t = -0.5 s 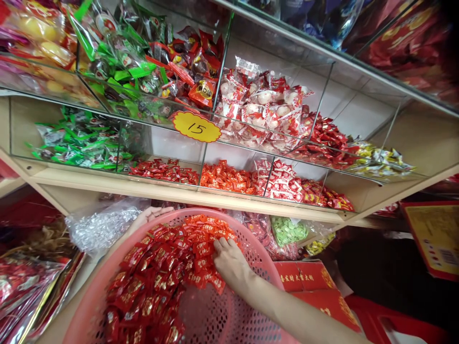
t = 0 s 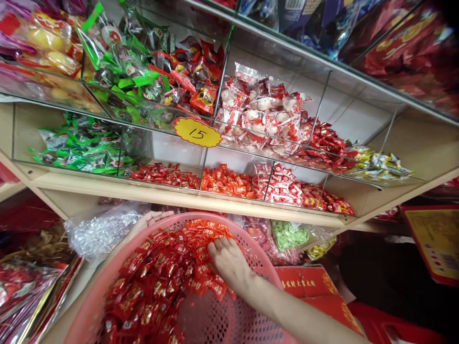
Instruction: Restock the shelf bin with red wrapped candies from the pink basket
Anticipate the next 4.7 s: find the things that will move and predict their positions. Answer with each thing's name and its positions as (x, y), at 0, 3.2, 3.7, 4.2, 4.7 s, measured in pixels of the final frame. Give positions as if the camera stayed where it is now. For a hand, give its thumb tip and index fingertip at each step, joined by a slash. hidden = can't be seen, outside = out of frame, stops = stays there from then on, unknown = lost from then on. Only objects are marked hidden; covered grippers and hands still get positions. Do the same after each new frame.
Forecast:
right hand: (212, 256)/(209, 256) (208, 255)/(214, 249) (212, 186)/(214, 186) (212, 187)/(217, 181) (213, 205)/(217, 203)

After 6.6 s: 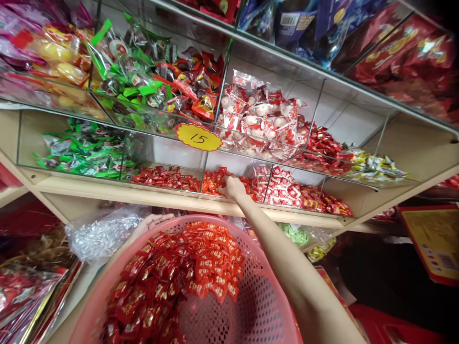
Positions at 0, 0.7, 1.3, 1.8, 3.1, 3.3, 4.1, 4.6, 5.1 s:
red wrapped candy: hidden (224, 189) (219, 246) hidden hidden hidden hidden hidden hidden
right hand: (220, 189)/(221, 185) (223, 192)/(221, 193) (220, 254)/(222, 260) (216, 253)/(219, 260) (212, 189)/(211, 185) (210, 189)/(212, 184) (210, 238)/(204, 228) (204, 257)/(202, 260) (200, 254)/(201, 252)

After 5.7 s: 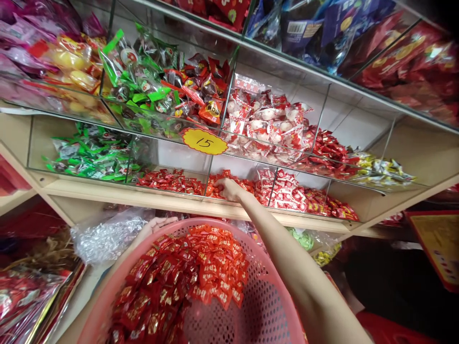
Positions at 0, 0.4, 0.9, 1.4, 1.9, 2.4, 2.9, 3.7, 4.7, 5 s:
red wrapped candy: hidden hidden (227, 177) (199, 274) hidden hidden hidden hidden hidden hidden
right hand: (223, 193)/(213, 190) (220, 194)/(212, 193) (221, 181)/(224, 176) (197, 287)/(199, 279) (210, 265)/(206, 257) (215, 253)/(213, 253) (216, 253)/(213, 250) (234, 198)/(224, 193) (212, 269)/(210, 265) (209, 277)/(209, 274)

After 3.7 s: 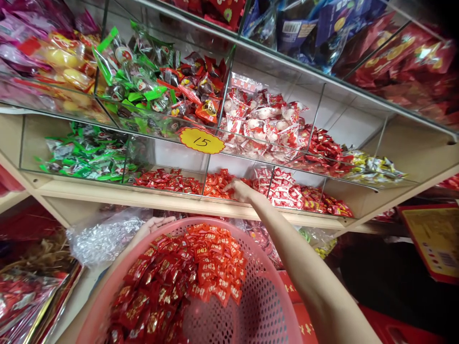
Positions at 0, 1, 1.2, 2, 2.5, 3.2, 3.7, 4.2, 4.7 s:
red wrapped candy: hidden hidden hidden hidden hidden hidden (239, 184) (224, 228) (207, 238)
right hand: (232, 197)/(221, 193) (211, 268)/(208, 264) (207, 276)/(208, 273) (205, 269)/(207, 264) (219, 190)/(223, 192) (223, 193)/(224, 196) (242, 179)/(239, 179) (222, 232)/(221, 225) (207, 244)/(205, 238)

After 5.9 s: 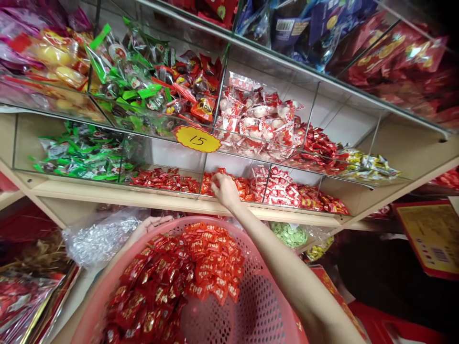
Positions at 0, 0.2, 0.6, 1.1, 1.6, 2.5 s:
pink plastic basket: (185, 289) (184, 290) (183, 291) (184, 290) (181, 291) (186, 279)
red wrapped candy: hidden hidden hidden (226, 182) (221, 236) hidden
right hand: (212, 183)/(209, 183) (209, 186)/(208, 185) (210, 186)/(207, 182) (229, 185)/(225, 186) (224, 241)/(224, 245) (214, 190)/(210, 193)

